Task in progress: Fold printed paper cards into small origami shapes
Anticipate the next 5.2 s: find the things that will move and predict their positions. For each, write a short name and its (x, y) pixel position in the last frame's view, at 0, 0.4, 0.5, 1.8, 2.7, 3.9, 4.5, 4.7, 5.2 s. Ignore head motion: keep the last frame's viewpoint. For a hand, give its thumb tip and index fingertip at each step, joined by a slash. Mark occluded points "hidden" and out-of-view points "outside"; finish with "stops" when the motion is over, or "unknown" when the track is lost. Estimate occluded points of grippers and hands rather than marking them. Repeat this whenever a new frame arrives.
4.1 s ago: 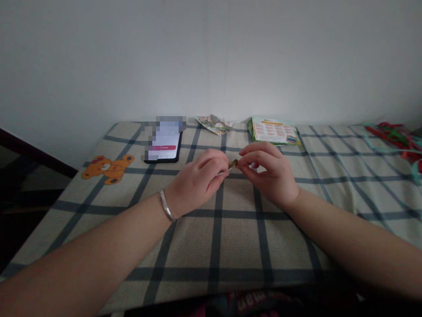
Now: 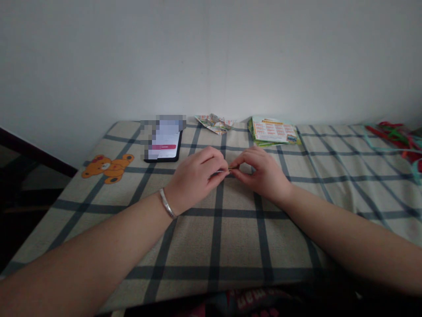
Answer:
left hand: (225, 170)/(224, 171) (223, 168)/(223, 165) (222, 166)/(221, 160) (224, 168)/(226, 171) (227, 169)/(225, 172) (224, 169)/(225, 174) (223, 167)/(225, 166) (219, 166)/(217, 166) (219, 169)/(219, 172)
right hand: (232, 170)/(233, 170) (237, 167)/(239, 169) (239, 164)/(241, 166) (234, 171)/(235, 173) (234, 172)/(233, 172) (237, 174)/(236, 172) (238, 165)/(237, 166) (240, 160)/(240, 161) (237, 166)/(235, 167)

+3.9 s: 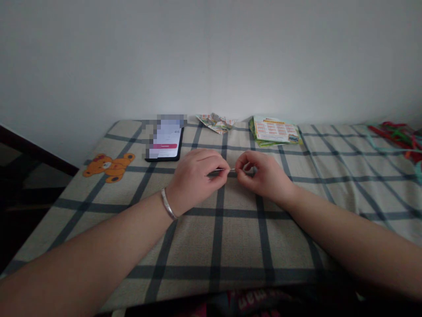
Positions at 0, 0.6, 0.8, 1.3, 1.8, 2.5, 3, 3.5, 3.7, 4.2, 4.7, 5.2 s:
small folded printed paper card: (231, 170) (230, 164) (227, 161) (230, 166) (232, 159) (240, 163) (237, 165) (232, 166) (232, 167) (231, 170) (229, 171) (233, 173)
left hand: (225, 169)/(226, 174) (224, 167)/(226, 166) (220, 166)/(219, 166) (220, 169)/(220, 171) (215, 166)/(216, 167) (221, 163)/(222, 163) (225, 163)/(224, 166) (226, 165)/(224, 167) (226, 164)/(224, 167) (225, 165)/(224, 163) (226, 166)/(225, 164) (226, 172)/(228, 173)
right hand: (239, 174)/(237, 172) (240, 164)/(238, 165) (242, 160)/(242, 161) (239, 166)/(236, 166) (243, 157)/(243, 157) (241, 165)/(239, 165) (240, 166)/(237, 166) (237, 169)/(235, 171) (237, 170)/(235, 172) (234, 174)/(232, 174) (234, 176)/(231, 174) (237, 172)/(235, 173)

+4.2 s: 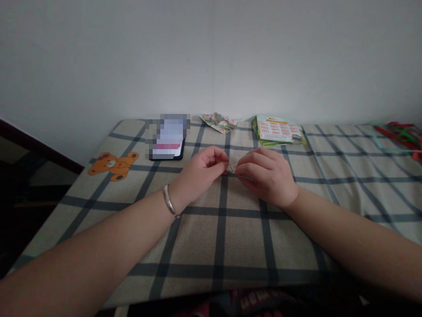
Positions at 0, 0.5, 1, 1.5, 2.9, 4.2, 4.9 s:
small folded printed paper card: (234, 170) (233, 170) (236, 172) (236, 174) (236, 174) (237, 159) (233, 161)
left hand: (229, 165)/(228, 162) (230, 165)/(228, 163) (229, 172)/(232, 172) (229, 171)/(229, 176) (229, 171)/(228, 177) (216, 164)/(222, 156) (216, 162)/(218, 162)
right hand: (238, 173)/(236, 174) (237, 176)/(234, 173) (240, 172)/(239, 173) (239, 175)/(238, 177) (239, 175)/(238, 176) (247, 164)/(249, 164) (243, 162)/(242, 160)

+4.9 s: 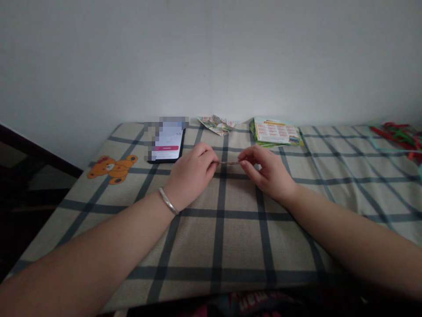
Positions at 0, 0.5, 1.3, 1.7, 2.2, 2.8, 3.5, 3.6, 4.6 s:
small folded printed paper card: (231, 163) (225, 165) (224, 164) (228, 167) (229, 170) (232, 171) (231, 175) (231, 175) (228, 180)
left hand: (214, 164)/(216, 165) (216, 162)/(221, 157) (226, 165)/(227, 155) (225, 168)/(229, 156) (227, 171)/(232, 156) (227, 173)/(233, 157) (226, 175)/(233, 164) (227, 176)/(234, 166) (222, 179)/(230, 173)
right hand: (240, 165)/(240, 162) (236, 175)/(237, 170) (233, 176)/(232, 169) (232, 174)/(233, 166) (233, 175)/(231, 163) (235, 173)/(234, 163) (238, 171)/(236, 164) (239, 173)/(235, 165) (239, 181)/(229, 176)

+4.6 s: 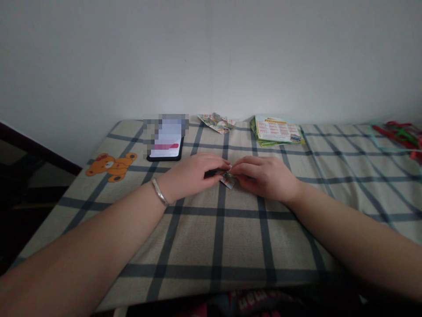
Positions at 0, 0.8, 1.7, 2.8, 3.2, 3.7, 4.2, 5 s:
left hand: (222, 177)/(231, 171) (227, 172)/(228, 164) (221, 172)/(227, 165) (222, 171)/(225, 166) (222, 171)/(225, 168) (220, 180)/(226, 172) (218, 181)/(223, 180) (219, 181)/(225, 182)
right hand: (240, 179)/(230, 174) (241, 171)/(237, 170) (237, 172)/(236, 172) (234, 170)/(236, 171) (237, 173)/(237, 174) (234, 183)/(232, 182) (234, 187)/(229, 189) (237, 187)/(231, 189)

